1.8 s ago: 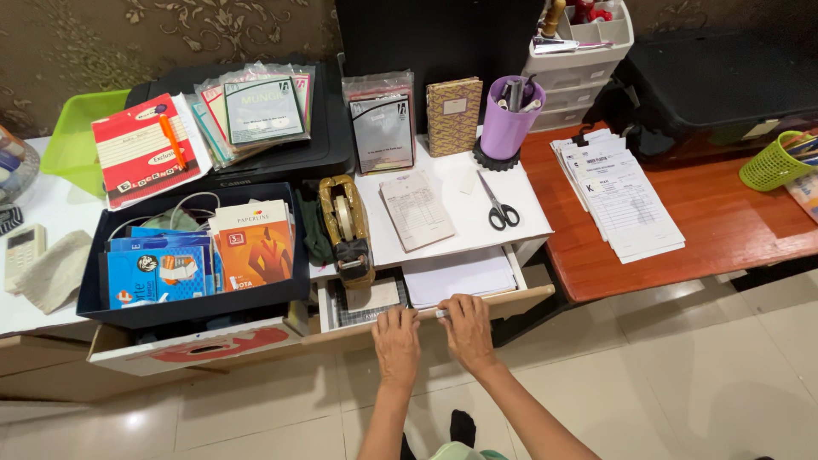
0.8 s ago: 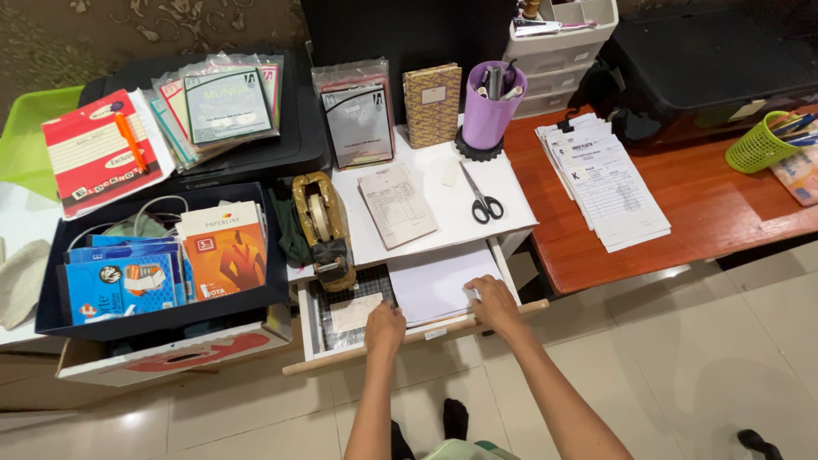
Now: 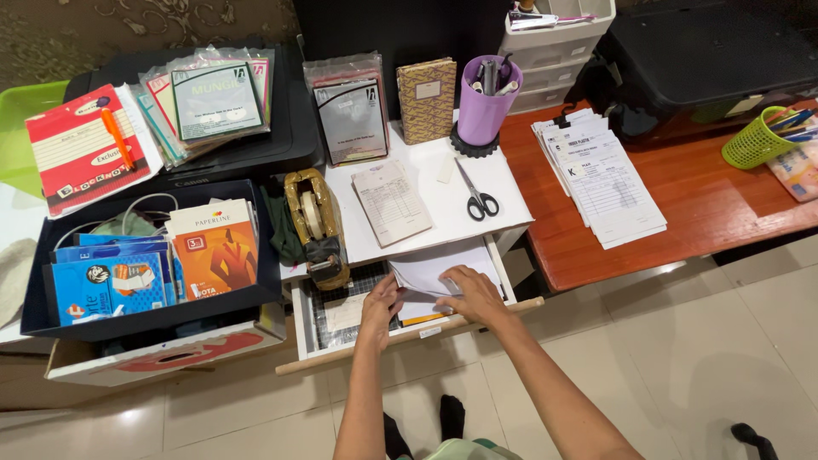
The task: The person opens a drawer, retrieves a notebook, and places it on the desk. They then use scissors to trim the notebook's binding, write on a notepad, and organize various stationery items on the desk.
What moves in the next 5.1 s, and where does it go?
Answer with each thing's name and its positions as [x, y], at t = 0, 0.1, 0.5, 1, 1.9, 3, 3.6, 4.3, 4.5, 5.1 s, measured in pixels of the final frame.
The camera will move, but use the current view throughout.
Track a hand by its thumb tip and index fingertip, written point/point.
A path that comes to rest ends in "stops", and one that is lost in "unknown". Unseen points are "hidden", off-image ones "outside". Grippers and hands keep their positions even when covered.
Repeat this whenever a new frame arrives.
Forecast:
stack of loose white sheets: [445, 276] [444, 277] [441, 277] [442, 276] [441, 277] [401, 287] [430, 280] [439, 285] stops
black checkered ledger book: [348, 307] [348, 307] [348, 307] [348, 307] [348, 307] [348, 307] [348, 307] [338, 317] [333, 323] [302, 330]
left hand: [394, 294]/[394, 273] [396, 294]/[396, 272] [391, 297]/[392, 284] [394, 297]/[393, 290] [393, 279]/[391, 293] [352, 314]/[335, 301] [369, 307]/[365, 295] [347, 328]/[322, 318] [347, 332]/[318, 321] [328, 324]/[321, 313]
right hand: [441, 301]/[443, 278] [439, 302]/[440, 273] [447, 282]/[452, 282] [450, 278]/[453, 280] [441, 295]/[447, 294] [482, 270]/[474, 260] [465, 273]/[461, 264] [390, 335]/[377, 333] [389, 343]/[380, 338] [365, 333]/[355, 306]

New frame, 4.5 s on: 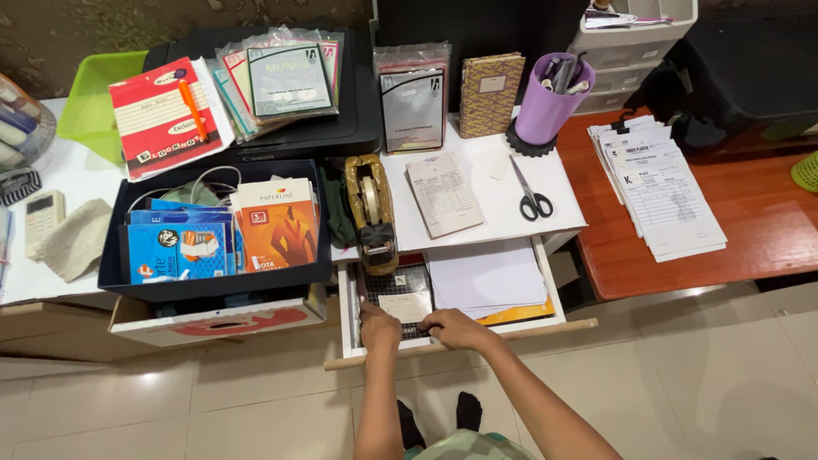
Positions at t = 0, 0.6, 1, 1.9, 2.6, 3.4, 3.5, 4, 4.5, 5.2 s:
black checkered ledger book: [399, 304] [377, 313] [387, 305] [372, 306] [372, 310] [385, 324] [386, 326] [384, 336] [384, 331] [355, 334]
white lined notebook: hidden [380, 315] [385, 311] [376, 305] [361, 297] [361, 300] [362, 301] [363, 303] [364, 302] [370, 302]
left hand: [389, 316]/[361, 302] [372, 306]/[364, 295] [376, 314]/[360, 300] [383, 313]/[367, 287] [368, 300]/[354, 295] [371, 332]/[359, 320] [372, 331]/[360, 319] [381, 325]/[375, 326] [380, 334]/[370, 324] [397, 325]/[382, 329]
right hand: [432, 331]/[422, 326] [413, 318]/[405, 292] [418, 313]/[413, 294] [417, 323]/[405, 293] [406, 331]/[403, 302] [407, 359]/[419, 326] [405, 362]/[412, 316] [405, 357]/[399, 318] [382, 272]/[405, 256] [388, 348]/[395, 286]

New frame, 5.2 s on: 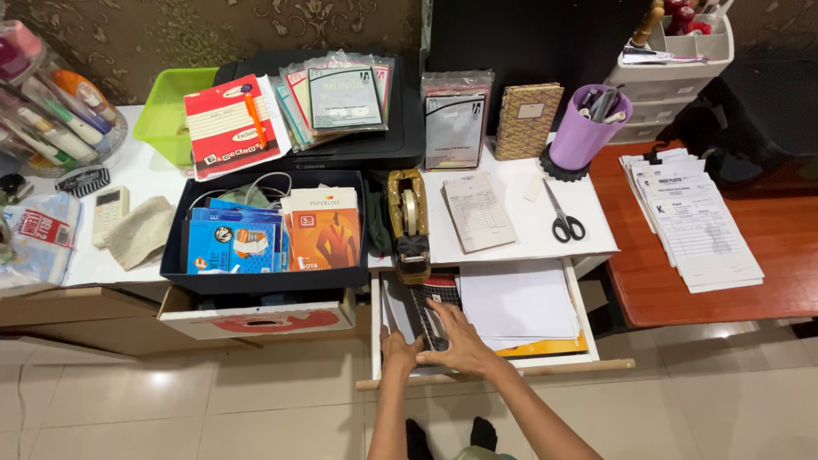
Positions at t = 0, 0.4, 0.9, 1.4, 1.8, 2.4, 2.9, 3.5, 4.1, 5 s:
black checkered ledger book: [428, 319] [445, 309] [447, 310] [448, 306] [451, 304] [449, 299] [444, 298] [449, 308] [441, 339] [427, 330]
white lined notebook: [399, 313] [414, 322] [407, 323] [407, 322] [406, 321] [404, 321] [403, 317] [406, 321] [390, 342] [502, 238]
left hand: [424, 338]/[408, 341] [404, 347]/[394, 312] [448, 348]/[446, 352] [447, 356]/[456, 350] [443, 351]/[439, 351] [425, 350]/[430, 330] [414, 332]/[423, 320] [428, 327]/[434, 316] [404, 346]/[420, 338] [436, 330]/[449, 310]
right hand: [419, 357]/[429, 297] [454, 319]/[448, 297] [459, 307]/[454, 286] [463, 305]/[456, 284] [467, 301]/[458, 282] [466, 295]/[456, 283] [457, 298]/[451, 285] [470, 329]/[452, 300] [432, 374]/[431, 318] [516, 275]/[517, 263]

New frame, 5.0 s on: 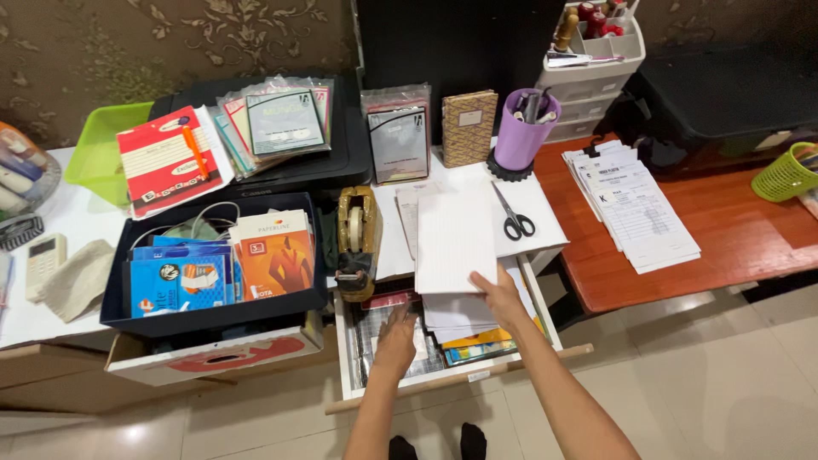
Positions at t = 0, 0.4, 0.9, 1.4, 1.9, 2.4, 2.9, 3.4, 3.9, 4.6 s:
white lined notebook: [456, 239] [450, 242] [450, 242] [450, 242] [449, 244] [451, 256] [451, 243] [452, 230] [445, 224] [452, 222]
left hand: [403, 337]/[414, 316] [406, 346]/[421, 319] [412, 339]/[417, 316] [433, 319]/[427, 303] [416, 289]/[416, 290] [417, 268]/[429, 261] [419, 258]/[431, 259] [403, 236]/[410, 236] [388, 235]/[384, 217] [442, 238]/[454, 239]
right hand: [472, 273]/[473, 261] [461, 318]/[468, 302] [441, 337]/[430, 319] [470, 325]/[472, 321] [476, 281]/[483, 273] [489, 289]/[486, 277] [481, 271]/[462, 260] [501, 256]/[500, 231] [504, 252]/[507, 229] [457, 247]/[464, 234]

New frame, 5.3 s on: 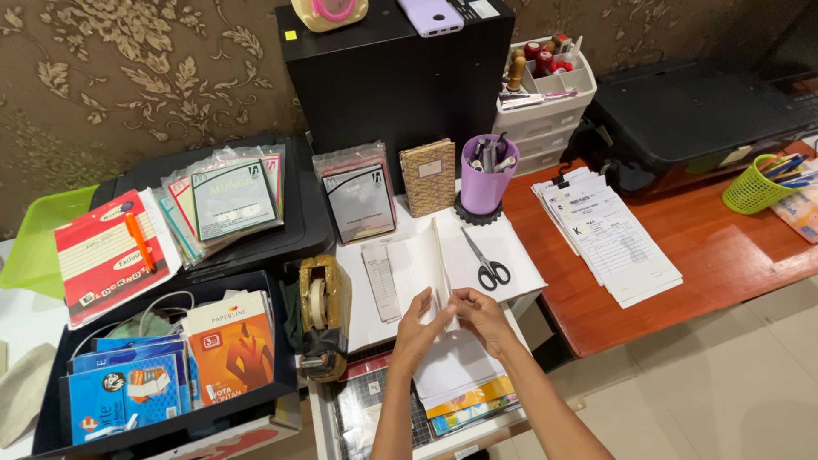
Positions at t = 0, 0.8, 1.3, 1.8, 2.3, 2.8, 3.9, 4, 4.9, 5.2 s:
left hand: [453, 309]/[427, 289] [444, 309]/[433, 293] [466, 321]/[430, 286] [448, 312]/[435, 289] [458, 308]/[444, 281] [426, 318]/[426, 294] [426, 321]/[419, 302] [437, 320]/[432, 299] [184, 343]/[179, 325] [177, 347]/[159, 327]
right hand: [453, 300]/[450, 297] [448, 297]/[449, 304] [443, 302]/[457, 302] [443, 297]/[456, 305] [449, 303]/[447, 297] [458, 305]/[466, 295] [466, 294]/[470, 279] [461, 289]/[464, 278] [236, 334]/[230, 305] [195, 356]/[187, 295]

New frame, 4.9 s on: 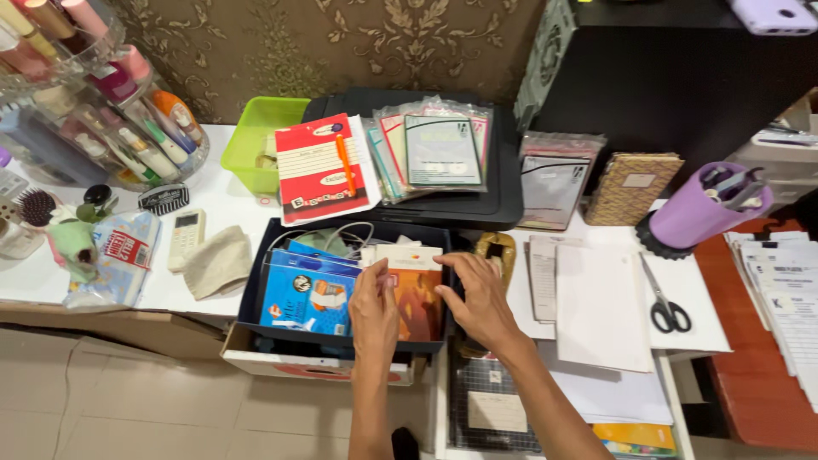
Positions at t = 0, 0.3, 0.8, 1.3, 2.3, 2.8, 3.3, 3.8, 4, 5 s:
stack of orange receipt books: [409, 296] [400, 291] [407, 297] [395, 291] [409, 286] [411, 301] [416, 311] [412, 315] [413, 314] [411, 287]
left hand: [387, 279]/[385, 260] [369, 277]/[358, 253] [347, 270]/[348, 242] [353, 254]/[361, 234] [370, 249]/[379, 258] [366, 225]/[373, 222] [376, 274]/[392, 284] [339, 233]/[337, 245] [345, 235]/[338, 246] [328, 244]/[330, 250]
right hand: [437, 288]/[439, 259] [386, 292]/[391, 233] [389, 298]/[379, 242] [393, 312]/[375, 266] [410, 262]/[413, 237] [399, 268]/[398, 270] [417, 260]/[414, 251] [410, 273]/[408, 274] [410, 271]/[409, 275] [428, 236]/[418, 234]

